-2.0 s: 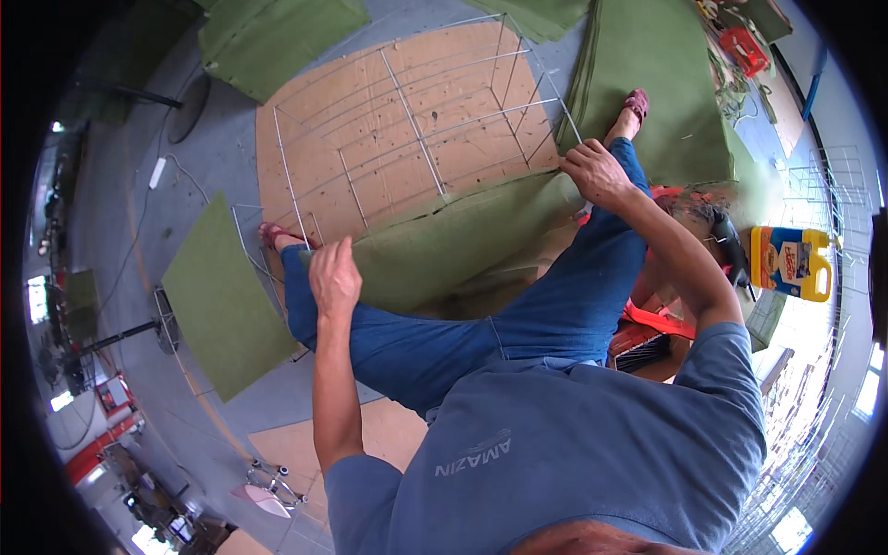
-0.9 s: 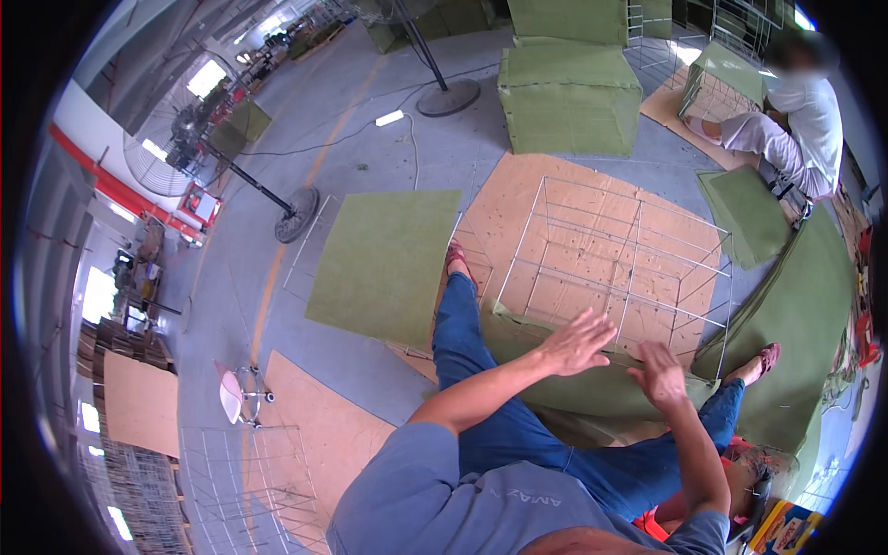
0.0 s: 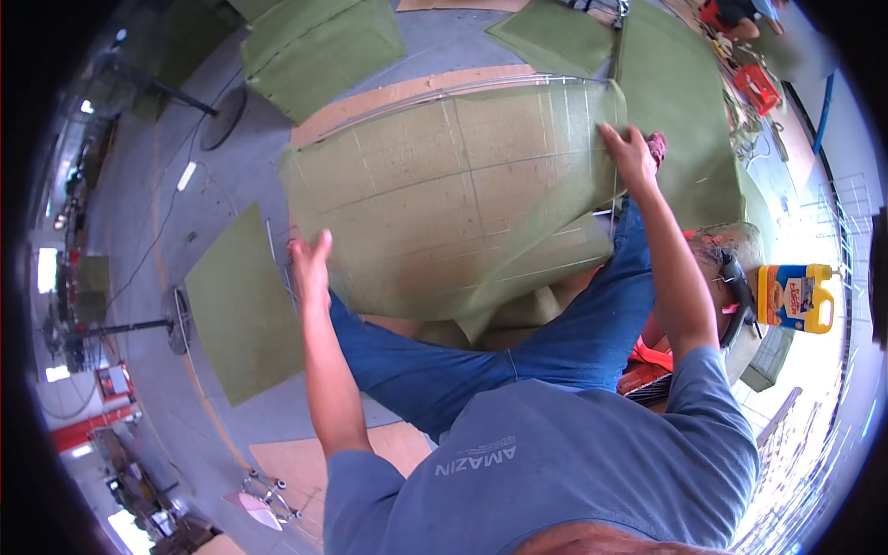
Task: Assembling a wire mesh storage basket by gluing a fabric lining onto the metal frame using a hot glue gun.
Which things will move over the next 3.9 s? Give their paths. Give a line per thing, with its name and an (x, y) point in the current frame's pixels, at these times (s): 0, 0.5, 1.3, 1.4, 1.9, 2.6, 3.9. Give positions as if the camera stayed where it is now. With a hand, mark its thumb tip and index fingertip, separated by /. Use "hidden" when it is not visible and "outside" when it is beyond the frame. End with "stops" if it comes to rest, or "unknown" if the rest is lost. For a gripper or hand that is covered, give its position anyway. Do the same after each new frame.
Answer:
metal wire basket frame: (458, 187) (456, 171) (457, 163) (464, 157) (454, 173) (454, 173) (455, 230)
green mesh fabric lining: (458, 215) (460, 199) (461, 199) (470, 196) (450, 204) (456, 203) (454, 257)
left hand: (330, 228)/(311, 222) (336, 240)/(334, 242) (333, 251)/(332, 249) (330, 246)/(328, 242) (313, 233)/(313, 224) (327, 243)/(326, 238) (325, 326)/(294, 292)
right hand: (612, 127)/(617, 136) (600, 139)/(593, 131) (599, 178)/(591, 182) (609, 170)/(599, 175) (626, 154)/(620, 153) (601, 164)/(600, 169) (625, 223)/(630, 197)

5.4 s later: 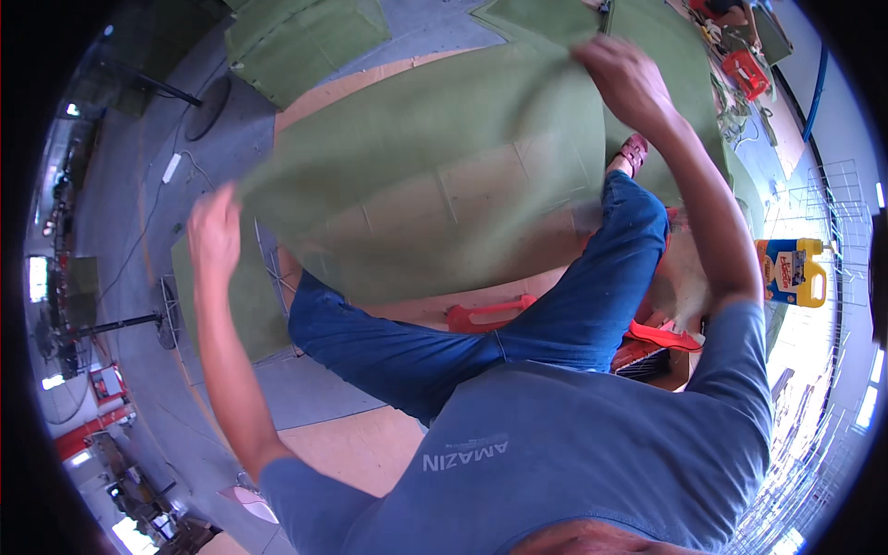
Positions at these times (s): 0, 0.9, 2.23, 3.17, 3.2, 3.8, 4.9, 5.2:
metal wire basket frame: (444, 194) (426, 157) (433, 167) (433, 167) (433, 167) (437, 169) (442, 180) (446, 180)
green mesh fabric lining: (430, 166) (422, 163) (439, 213) (421, 120) stops
black hot glue gun: (725, 264) (725, 264) (725, 264) (725, 264) (725, 264) (725, 264) (740, 262) (712, 214)
left hand: (241, 216)/(246, 195) (382, 261)/(337, 222) (359, 288)/(369, 272) (370, 183)/(368, 176) (372, 188)/(368, 182) (363, 204)/(356, 199) (474, 226)/(447, 233) (487, 220)/(462, 226)
right hand: (594, 77)/(574, 64) (555, 218)/(538, 197) (566, 220)/(580, 213) (482, 135)/(483, 135) (481, 142)/(480, 142) (566, 142)/(561, 133) (722, 295)/(724, 294) (697, 273)/(692, 244)

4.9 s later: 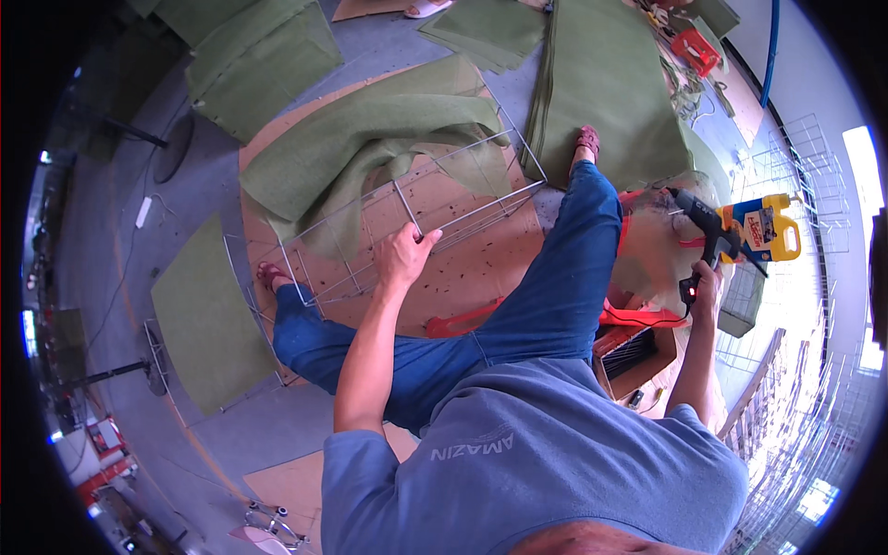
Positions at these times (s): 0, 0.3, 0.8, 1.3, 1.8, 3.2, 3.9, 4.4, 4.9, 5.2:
black hot glue gun: (708, 229) (668, 185) (457, 232) (371, 262) (364, 271) (434, 247) (492, 231) (502, 230) (519, 224) (544, 217)
left hand: (439, 234)/(414, 245) (450, 227)/(427, 235) (410, 274)/(406, 255) (339, 302)/(350, 293) (335, 305)/(345, 297) (393, 275)/(405, 271) (443, 251)/(457, 251) (451, 249)/(467, 250) (466, 240)/(482, 243) (493, 228)/(506, 234)
right hand: (694, 264)/(697, 263) (663, 244)/(654, 218) (481, 299)/(451, 256) (391, 314)/(375, 289) (382, 318)/(377, 301) (447, 298)/(436, 280) (499, 280)/(491, 261) (508, 278)/(498, 268) (522, 273)/(515, 262) (544, 266)/(539, 252)

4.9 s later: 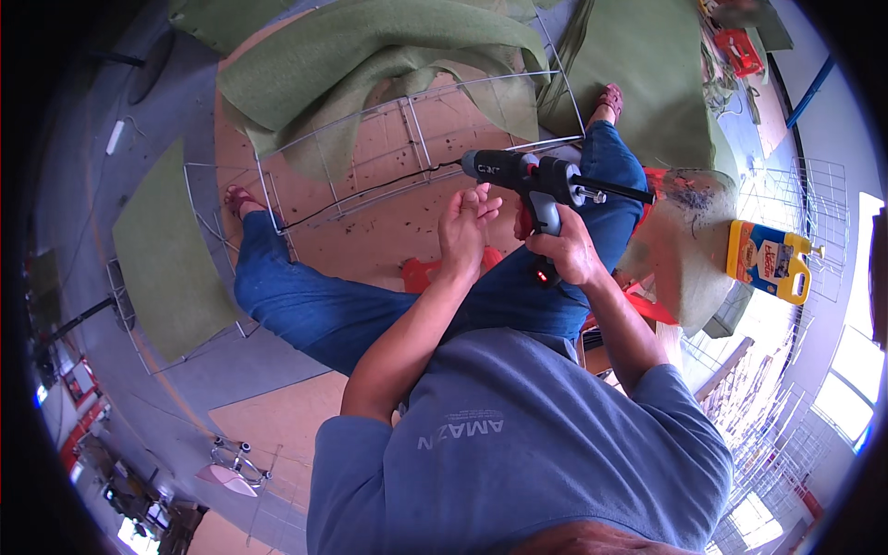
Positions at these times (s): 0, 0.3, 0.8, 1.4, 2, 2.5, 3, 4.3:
green mesh fabric lining: (380, 67) (380, 67) (380, 67) (380, 67) (380, 67) (380, 67) (380, 67) outside
black hot glue gun: (530, 180) (562, 176) (582, 174) (616, 169) (636, 172) (740, 250) hidden (723, 251)
left hand: (467, 189)/(485, 195) (502, 181)/(515, 189) (518, 177)/(530, 186) (552, 170)/(566, 180) (575, 166)/(583, 177) (434, 123)/(418, 91) (245, 103)/(231, 112) unknown
right hand: (529, 243)/(522, 227) (555, 240)/(552, 221) (569, 236)/(570, 219) (598, 229)/(593, 198) (610, 222)/(610, 197) (729, 273)/(725, 271) (688, 178)/(700, 165) unknown

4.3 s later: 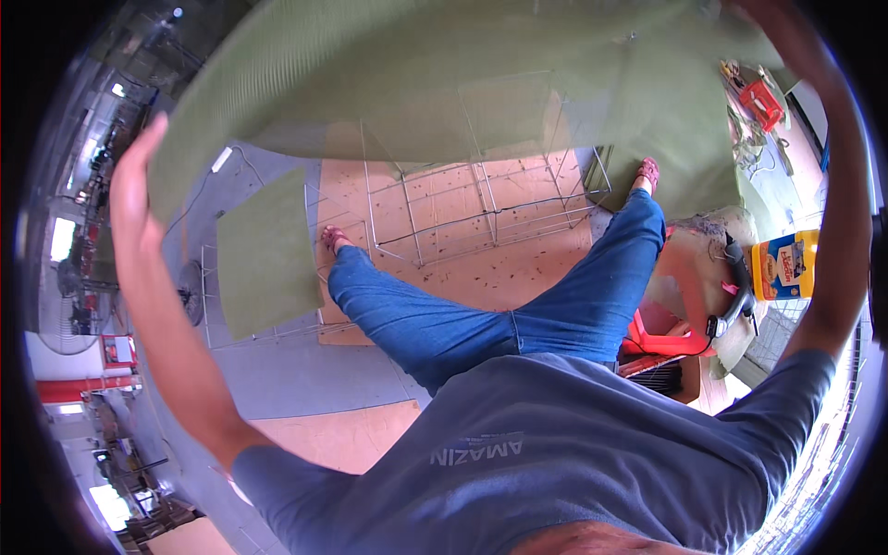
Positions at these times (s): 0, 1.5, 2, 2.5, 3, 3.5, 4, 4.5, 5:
green mesh fabric lining: (458, 76) (521, 250) (498, 266) (504, 232) (468, 209) (469, 194) (466, 193) (467, 190) (454, 209)
left hand: (151, 145)/(166, 144) (296, 387)/(306, 368) (451, 237)/(440, 203) (498, 228)/(495, 194) (462, 200)/(461, 164) (508, 180)/(504, 150) (500, 193)/(503, 170) (522, 189)/(519, 161) (519, 186)/(512, 156)
right hand: (738, 30)/(724, 6) (720, 211)/(703, 176) (614, 323)/(617, 314) (564, 152)/(578, 150) (558, 154)/(569, 155) (523, 161)/(535, 128) (510, 195)/(509, 163) (530, 180)/(528, 154) (533, 187)/(538, 155)

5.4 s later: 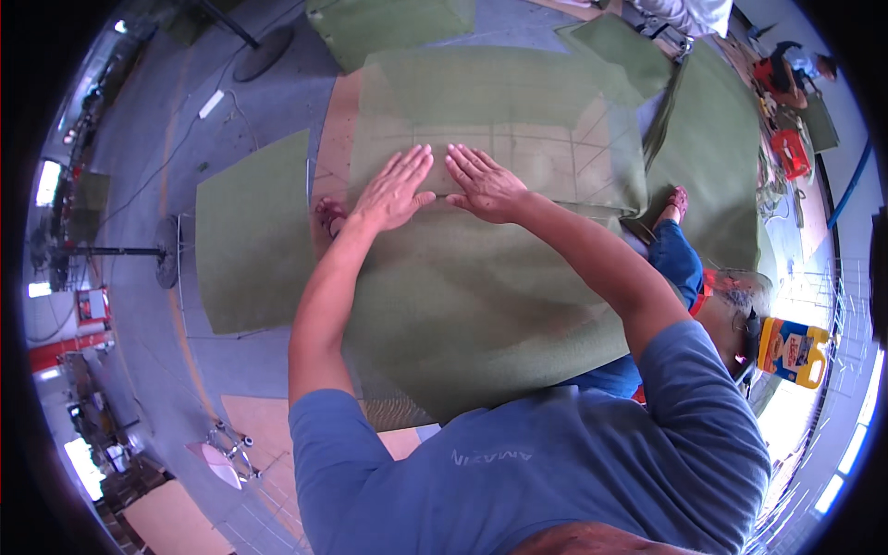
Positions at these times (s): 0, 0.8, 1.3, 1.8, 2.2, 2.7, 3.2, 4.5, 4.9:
green mesh fabric lining: (493, 229) (493, 226) (493, 224) (499, 232) (510, 225) (511, 223) (508, 222) (504, 230) (508, 220)
left hand: (433, 194)/(425, 152) (417, 208)/(412, 174) (407, 200)/(409, 178) (417, 205)/(415, 173) (544, 205)/(555, 175) (517, 192)/(509, 148) (355, 188)/(351, 186) (358, 181)/(343, 177) (341, 167)/(335, 162)
right hand: (454, 200)/(454, 156) (456, 207)/(455, 171) (431, 205)/(424, 175) (487, 210)/(481, 179) (617, 215)/(619, 209) (624, 209)/(635, 188) (631, 207)/(632, 208) (633, 212)/(638, 196) (653, 184)/(648, 180)

